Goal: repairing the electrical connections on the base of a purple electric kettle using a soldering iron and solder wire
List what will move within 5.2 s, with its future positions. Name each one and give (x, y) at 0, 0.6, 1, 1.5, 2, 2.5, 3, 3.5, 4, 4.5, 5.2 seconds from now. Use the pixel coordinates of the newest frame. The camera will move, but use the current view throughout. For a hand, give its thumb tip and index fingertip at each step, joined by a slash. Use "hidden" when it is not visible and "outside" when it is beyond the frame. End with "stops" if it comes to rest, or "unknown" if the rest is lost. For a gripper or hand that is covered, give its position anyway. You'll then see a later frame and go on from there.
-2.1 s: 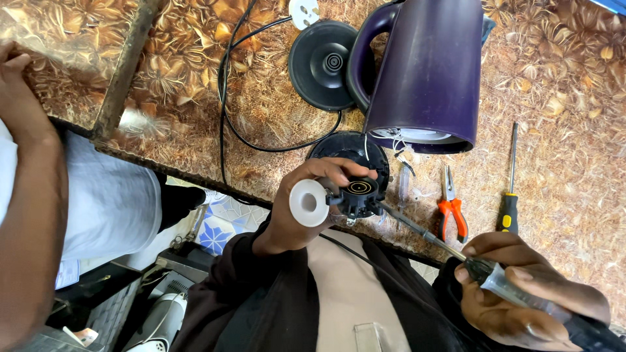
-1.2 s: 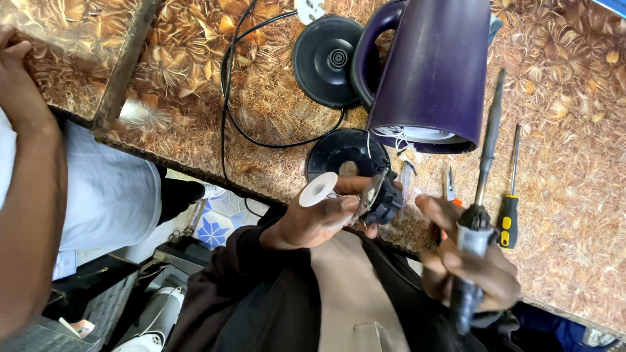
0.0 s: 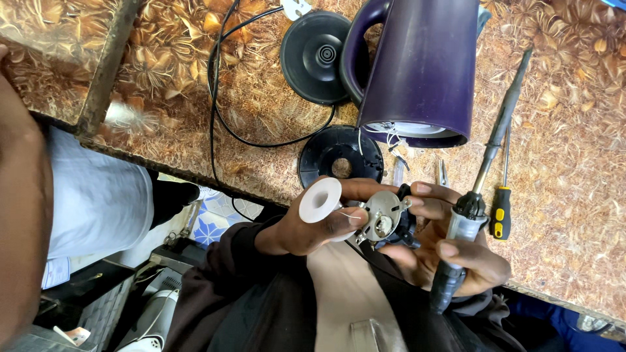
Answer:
soldering iron: (471, 205) (491, 216) (495, 242) (494, 240) (490, 234) (489, 232) (490, 233) (484, 186) (489, 177) (475, 175) (514, 228)
white solder wire spool: (321, 199) (318, 223) (315, 230) (316, 224) (315, 218) (315, 216) (317, 214) (322, 211) (263, 172) (257, 180) (295, 195)
black kettle connector with metal plate: (387, 217) (394, 228) (393, 243) (393, 238) (391, 232) (388, 231) (390, 231) (389, 190) (393, 197) (383, 197) (357, 187)
left hand: (361, 217)/(394, 191) (363, 260)/(397, 198) (357, 268)/(405, 219) (357, 261)/(406, 216) (356, 251)/(401, 209) (355, 246)/(402, 208) (356, 243)/(402, 211) (372, 230)/(389, 165) (316, 161)/(328, 166) (305, 174)/(315, 179) (349, 202)/(360, 180)
right hand: (386, 255)/(436, 225) (447, 259)/(430, 204) (459, 284)/(419, 230) (458, 281)/(422, 239) (455, 275)/(417, 219) (456, 276)/(418, 226) (458, 275)/(425, 226) (416, 245)/(464, 210) (425, 211)/(467, 214) (414, 212)/(453, 213) (517, 314)/(517, 253)

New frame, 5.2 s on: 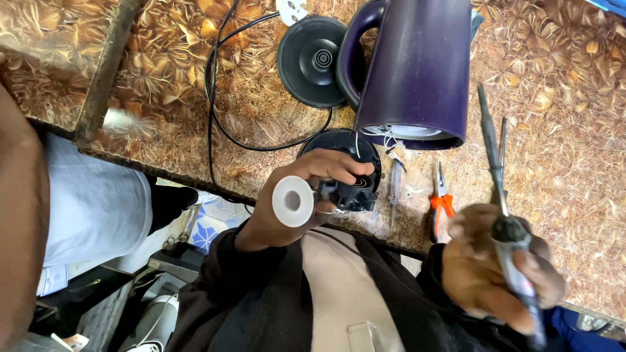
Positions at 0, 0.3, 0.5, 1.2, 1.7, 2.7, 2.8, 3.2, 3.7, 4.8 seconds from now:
soldering iron: (509, 231) (535, 286) (505, 274) (480, 268) (483, 268) (495, 282) (490, 273) (488, 262) (486, 263) (481, 261)
white solder wire spool: (292, 201) (289, 209) (291, 212) (297, 218) (298, 217) (302, 215) (302, 213) (303, 214) (303, 214) (301, 222)
left hand: (345, 208)/(356, 185) (335, 212)/(349, 194) (340, 214)/(353, 192) (346, 216)/(356, 192) (348, 213)/(357, 191) (350, 208)/(356, 179) (348, 202)/(351, 174) (346, 198)/(346, 173) (347, 197)/(348, 172) (344, 214)/(353, 187)
right hand: (513, 317)/(512, 256) (574, 315)/(584, 298) (530, 300)/(578, 294) (573, 332)/(518, 277) (570, 339)/(525, 275) (590, 339)/(530, 294) (582, 335)/(506, 287) (588, 311)/(540, 270) (586, 312)/(541, 273) (572, 324)/(504, 271)

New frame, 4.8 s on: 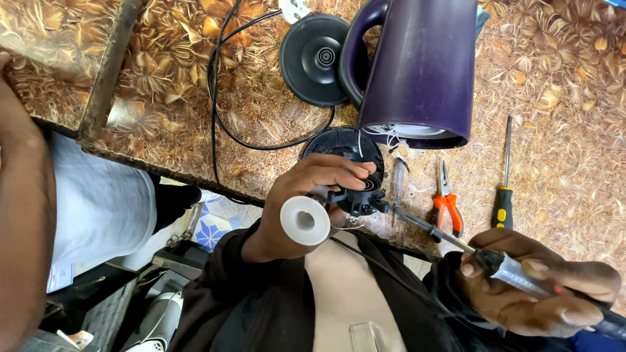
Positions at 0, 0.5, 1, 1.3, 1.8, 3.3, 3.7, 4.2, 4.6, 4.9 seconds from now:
soldering iron: (487, 260) (484, 265) (482, 270) (479, 271) (487, 283) (479, 276) (509, 313) (493, 297) (487, 283) (488, 277)
left hand: (349, 213)/(358, 186) (350, 208)/(358, 183) (351, 211)/(360, 183) (353, 209)/(363, 183) (355, 211)/(365, 186) (357, 211)/(365, 186) (345, 220)/(361, 197) (348, 220)/(363, 202) (351, 212)/(364, 195) (355, 212)/(363, 193)
right hand: (579, 324)/(510, 271) (518, 245)/(484, 228) (589, 338)/(545, 285) (573, 334)/(523, 286) (578, 344)/(522, 298) (577, 346)/(534, 301) (481, 304)/(494, 310) (472, 311)/(524, 296) (519, 284)/(505, 284) (513, 282)/(474, 279)

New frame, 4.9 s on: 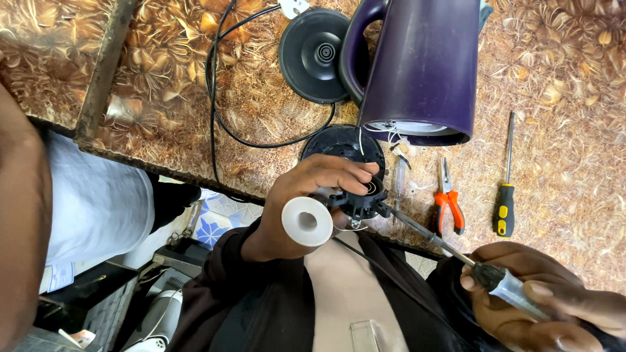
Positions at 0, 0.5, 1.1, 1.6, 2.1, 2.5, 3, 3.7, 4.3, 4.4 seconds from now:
soldering iron: (487, 276) (485, 273) (485, 276) (482, 275) (529, 315) (524, 311) (528, 248) (445, 185) (448, 192) (449, 191)
white solder wire spool: (307, 221) (307, 221) (308, 221) (308, 221) (303, 223) (302, 224) (309, 224) (324, 236) (327, 243) (326, 242)
black kettle connector with metal plate: (363, 200) (362, 199) (363, 199) (363, 199) (360, 206) (358, 213) (365, 214) (379, 227) (382, 234) (381, 234)
left hand: (353, 213)/(361, 193) (352, 216)/(362, 190) (353, 216)/(363, 190) (353, 216)/(363, 190) (346, 217)/(358, 194) (338, 223)/(352, 203) (345, 221)/(353, 201) (373, 245)/(376, 211) (363, 246)/(381, 222) (362, 247)/(381, 222)
right hand: (512, 281)/(473, 278) (522, 280)/(479, 279) (527, 283)/(475, 283) (527, 289)/(473, 285) (500, 287)/(519, 301) (500, 314)/(508, 299) (517, 275)/(483, 235) (400, 242)/(429, 232) (404, 242)/(428, 239) (405, 244)/(428, 240)

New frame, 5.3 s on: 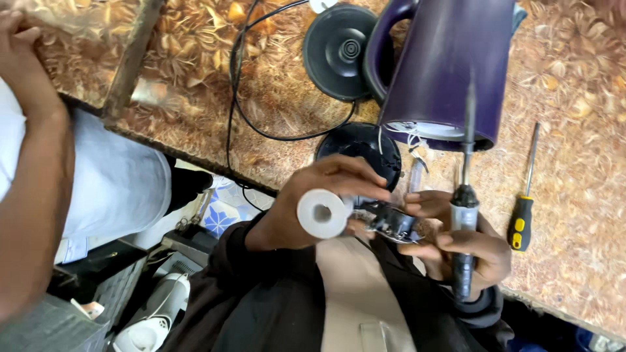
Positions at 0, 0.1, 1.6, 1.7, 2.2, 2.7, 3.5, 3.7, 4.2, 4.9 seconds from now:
soldering iron: (464, 197) (483, 200) (377, 143) (366, 133) (388, 125) (392, 128) (379, 123) (379, 123) (381, 122) (302, 87)
white solder wire spool: (322, 213) (287, 179) (290, 108) stops
black kettle connector with metal plate: (389, 221) (409, 224) (369, 220) (360, 218) (379, 209) (396, 223) (404, 214) (403, 214) (406, 211) (320, 165)
clear tester screwdriver: (415, 178) (415, 178) (415, 178) (415, 178) (469, 207) (512, 296) (548, 287) (540, 288) (525, 307) (597, 267)
left hand: (363, 220)/(378, 191) (338, 178)/(339, 149) (364, 236)/(372, 206) (356, 231)/(365, 200) (372, 224)/(380, 188) (377, 219)/(397, 196) (390, 214)/(396, 187) (389, 211)/(394, 186) (385, 213)/(392, 185) (317, 179)/(320, 142)
right hand: (406, 255)/(441, 242) (413, 256)/(456, 242) (402, 210)/(442, 162) (421, 212)/(441, 182) (440, 227)/(441, 222) (466, 296)/(469, 275) (453, 269)/(455, 258) (447, 273)/(450, 259) (484, 282)/(485, 260) (564, 250)/(558, 249)

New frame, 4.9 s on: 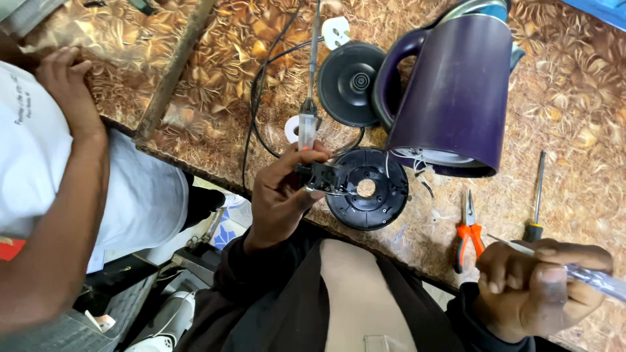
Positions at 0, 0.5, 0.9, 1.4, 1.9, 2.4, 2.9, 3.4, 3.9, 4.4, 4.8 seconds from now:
soldering iron: (308, 108) (287, 110) (284, 109) (301, 121) (317, 123) (319, 121) (331, 125) (336, 128) (338, 134) (338, 138) (336, 139)
black kettle connector with metal plate: (323, 178) (306, 179) (304, 179) (322, 199) (348, 195) (346, 193) (366, 210) (370, 216) (370, 225) stops
clear tester screwdriver: (569, 270) (460, 161) (453, 168) (504, 263) (514, 279) (506, 265) (485, 282) (477, 285) (482, 282) (479, 300) (466, 284)
left hand: (320, 190)/(324, 158) (301, 194)/(309, 159) (299, 195)/(304, 159) (308, 203)/(319, 172) (331, 211)/(334, 178) (340, 212)/(333, 180) (352, 215)/(353, 188) (359, 224)/(357, 193) (358, 228)/(357, 203) (361, 231)/(359, 205) (364, 232)/(360, 204)
right hand: (555, 264)/(552, 264) (451, 159)/(438, 156) (445, 163)/(429, 163) (505, 246)/(484, 245) (508, 278)/(501, 235) (500, 259)/(498, 260) (492, 296)/(507, 280) (493, 303)/(518, 276) (496, 298)/(518, 286) (481, 319)/(511, 309) (475, 304)/(497, 292)

